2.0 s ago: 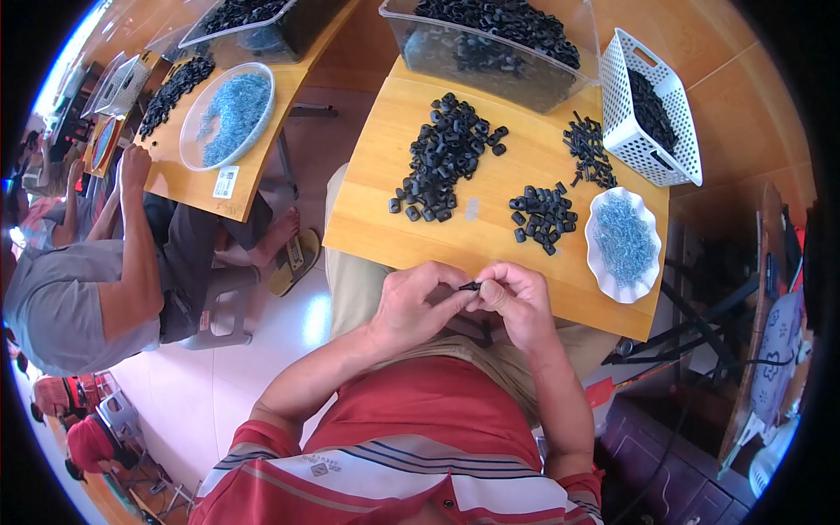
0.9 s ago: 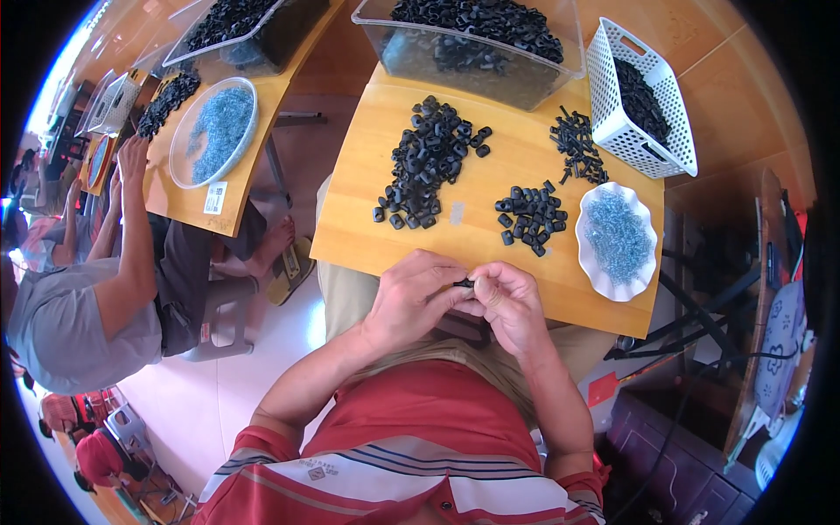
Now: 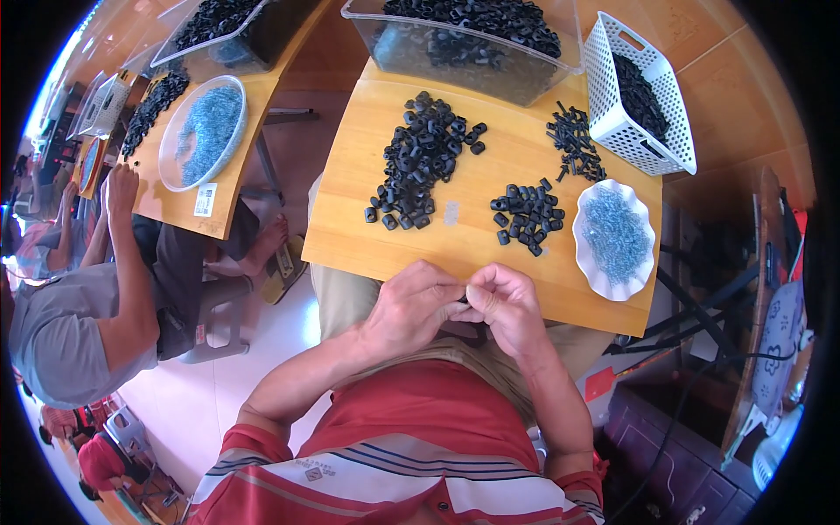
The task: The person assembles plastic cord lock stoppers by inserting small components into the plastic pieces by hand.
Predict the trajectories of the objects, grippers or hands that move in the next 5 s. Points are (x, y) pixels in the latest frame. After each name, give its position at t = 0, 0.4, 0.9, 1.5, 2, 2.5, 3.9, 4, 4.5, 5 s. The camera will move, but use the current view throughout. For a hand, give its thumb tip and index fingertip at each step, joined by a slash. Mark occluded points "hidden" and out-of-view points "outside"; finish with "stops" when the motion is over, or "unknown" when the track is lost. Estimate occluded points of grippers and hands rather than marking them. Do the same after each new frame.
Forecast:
black plastic cord lock: hidden hidden hidden hidden (376, 202) (351, 213) (462, 294) (464, 294) (485, 305) (511, 309)
left hand: (459, 306)/(464, 287) (461, 304)/(463, 289) (465, 301)/(469, 283) (393, 245)/(387, 227) (375, 213)/(371, 197) (347, 216)/(343, 205) (460, 302)/(458, 287) (462, 305)/(460, 289) (480, 315)/(481, 305) (507, 312)/(512, 302)
right hand: (471, 289)/(469, 288) (469, 292)/(470, 285) (467, 298)/(474, 284) (628, 137)/(642, 120) (552, 219)/(561, 201) (612, 271)/(618, 256) (606, 265)/(610, 263) (606, 263)/(611, 261) (604, 265)/(610, 265) (606, 265)/(610, 257)

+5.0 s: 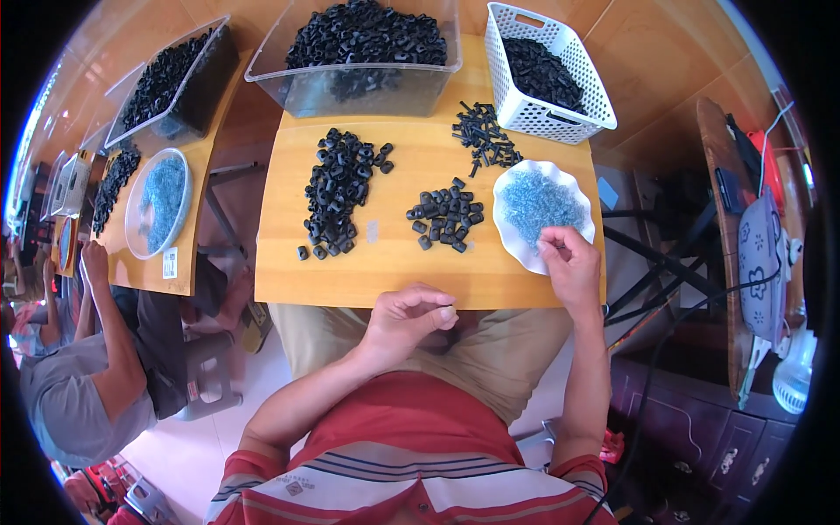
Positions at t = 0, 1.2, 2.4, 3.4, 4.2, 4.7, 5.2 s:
black plastic cord lock: (449, 307) hidden hidden (460, 275) (458, 294) (452, 294) (434, 302)
tiny blue metal spring: (541, 243) (542, 237) (553, 244) (525, 261) (463, 285) (455, 290) hidden
left hand: (445, 311)/(448, 300) (539, 238)/(542, 240) (542, 246)/(540, 239) (466, 277)/(468, 265) (458, 306)/(456, 290) (451, 303)/(449, 287) (439, 306)/(433, 289)
right hand: (543, 244)/(545, 235) (547, 235)/(540, 236) (565, 234)/(553, 239) (529, 262)/(519, 265) (469, 277)/(463, 279) (458, 286)/(454, 286) (440, 292)/(442, 291)

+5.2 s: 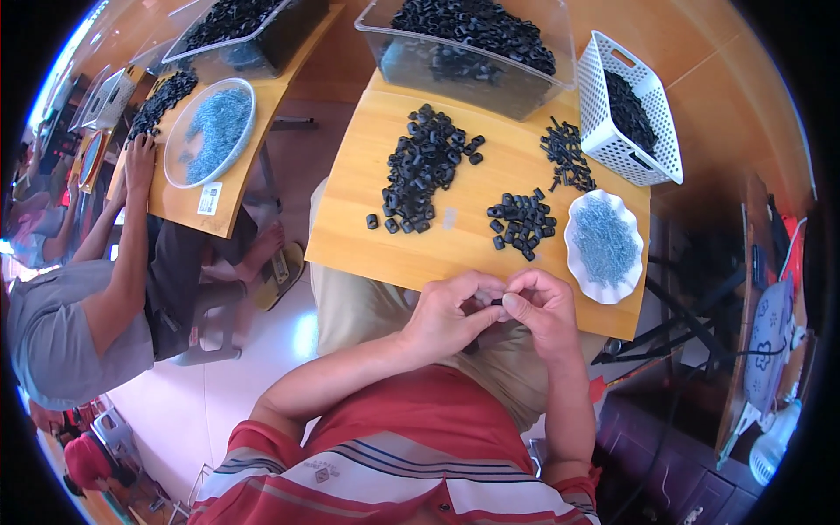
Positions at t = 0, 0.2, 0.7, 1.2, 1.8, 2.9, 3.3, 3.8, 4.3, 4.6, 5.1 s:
black plastic cord lock: (496, 302) (473, 295) (422, 286) (416, 280) (411, 276) (407, 270) (423, 273) (440, 277) (453, 280) stops
small black plastic plunger: hidden hidden hidden hidden hidden (416, 227) (431, 268) (449, 275) (462, 279) (465, 282) hidden
left hand: (498, 307)/(497, 289) (476, 303)/(473, 286) (425, 294)/(422, 276) (418, 288)/(414, 272) (413, 285)/(410, 270) (410, 279)/(407, 266) (427, 282)/(423, 267) (441, 285)/(434, 270) (453, 289)/(448, 275) stops
right hand: (507, 294)/(507, 294) (480, 286)/(480, 285) (418, 238)/(415, 219) (416, 236)/(414, 214) (410, 238)/(406, 219) (421, 231)/(423, 225) (436, 274)/(437, 263) (450, 284)/(453, 268) (465, 285)/(468, 272) (470, 282)/(473, 275) (469, 283)/(461, 282)

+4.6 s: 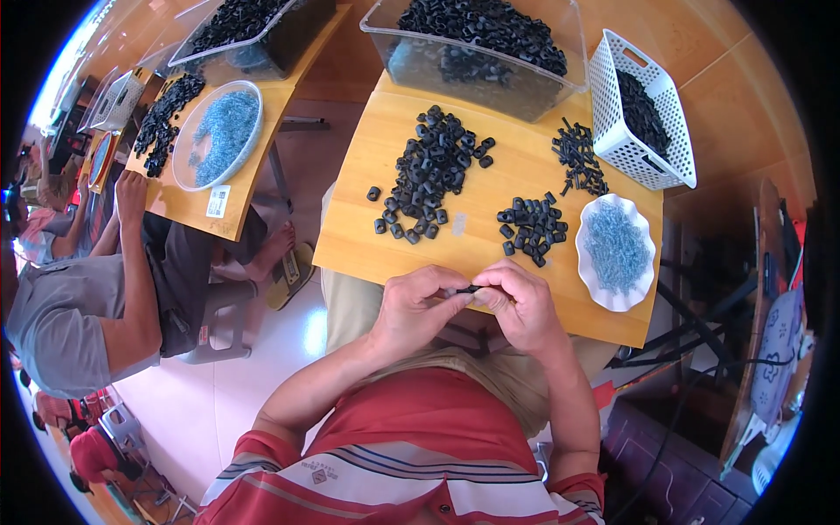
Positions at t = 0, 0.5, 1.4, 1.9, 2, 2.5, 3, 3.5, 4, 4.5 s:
black plastic cord lock: (466, 290) (466, 292) (466, 297) (468, 305) (469, 306) (525, 256) hidden hidden hidden hidden
left hand: (465, 298)/(463, 283) (466, 299)/(461, 286) (464, 305)/(468, 287) (469, 316)/(470, 299) (471, 313)/(472, 298) (463, 300)/(465, 286) (440, 285)/(441, 274) (418, 253)/(418, 239) (411, 250)/(409, 233) (423, 273)/(424, 261)
right hand: (479, 290)/(482, 282) (478, 289)/(470, 288) (479, 290)/(469, 288) (475, 300)/(475, 292) (476, 301)/(478, 290) (516, 265)/(527, 253) (660, 144)/(672, 131) (538, 237)/(543, 220) (524, 267)/(527, 251) (559, 282)/(565, 268)

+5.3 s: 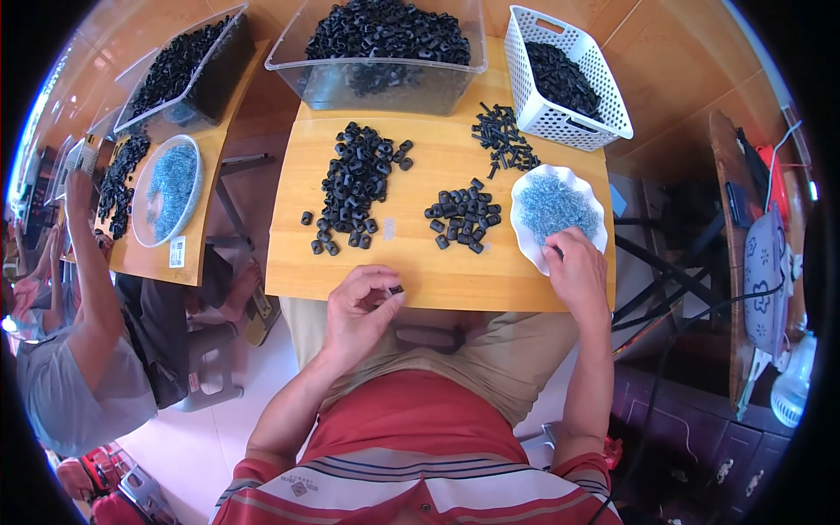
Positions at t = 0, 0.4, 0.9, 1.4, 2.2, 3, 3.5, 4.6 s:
black plastic cord lock: (395, 289) (400, 288) (404, 288) (420, 288) (435, 302) (387, 282) stops
tiny blue metal spring: hidden hidden (543, 234) (541, 244) (444, 301) hidden hidden hidden
left hand: (401, 297)/(399, 282) (406, 298)/(401, 285) (409, 298)/(405, 286) (421, 297)/(422, 284) (434, 308)/(428, 285) (390, 292)/(380, 276) stops
right hand: (551, 248)/(551, 246) (551, 245)/(550, 245) (551, 245)/(547, 238) (542, 250)/(546, 242) (444, 309)/(448, 297) (387, 263)/(385, 243) (380, 243)/(378, 227) (376, 221)/(380, 210)

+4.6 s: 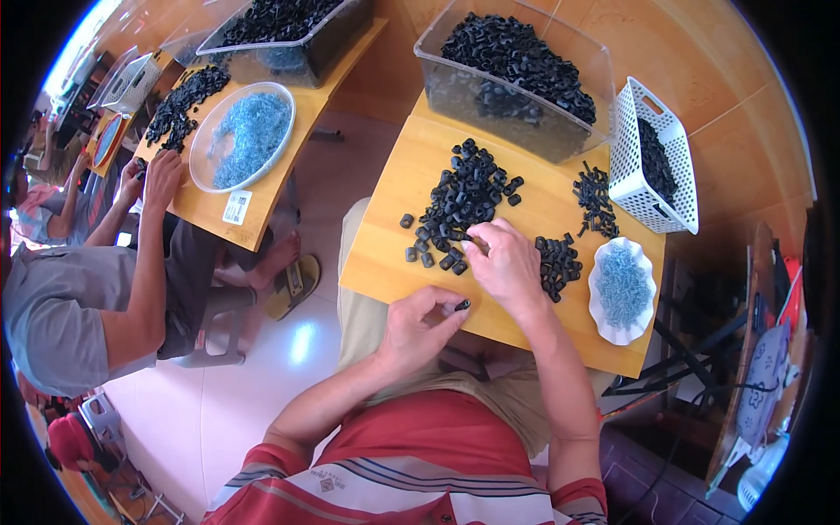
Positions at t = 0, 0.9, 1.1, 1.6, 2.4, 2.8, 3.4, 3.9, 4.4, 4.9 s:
black plastic cord lock: (462, 304) (467, 303) (469, 302) (473, 304) (475, 310) (478, 313) (479, 314) (476, 309) (482, 315) (482, 320)
small black plastic plunger: (478, 241) (490, 282) (488, 289) (482, 300) (482, 308) (485, 311) (487, 313) hidden hidden hidden
left hand: (463, 312)/(457, 300) (468, 311)/(462, 299) (470, 310)/(464, 300) (473, 313)/(470, 301) (474, 317)/(468, 301) (475, 321)/(470, 303) (477, 323)/(471, 303) (475, 317)/(471, 302) (479, 323)/(482, 306) (479, 328)/(482, 314)
right hand: (470, 244)/(475, 234) (487, 287)/(492, 282) (487, 294)/(489, 292) (484, 308)/(482, 298) (481, 313)/(488, 305) (482, 316)/(489, 308) (488, 316)/(488, 312) (489, 305)/(481, 305) (494, 309)/(484, 309) (496, 315)/(489, 312)

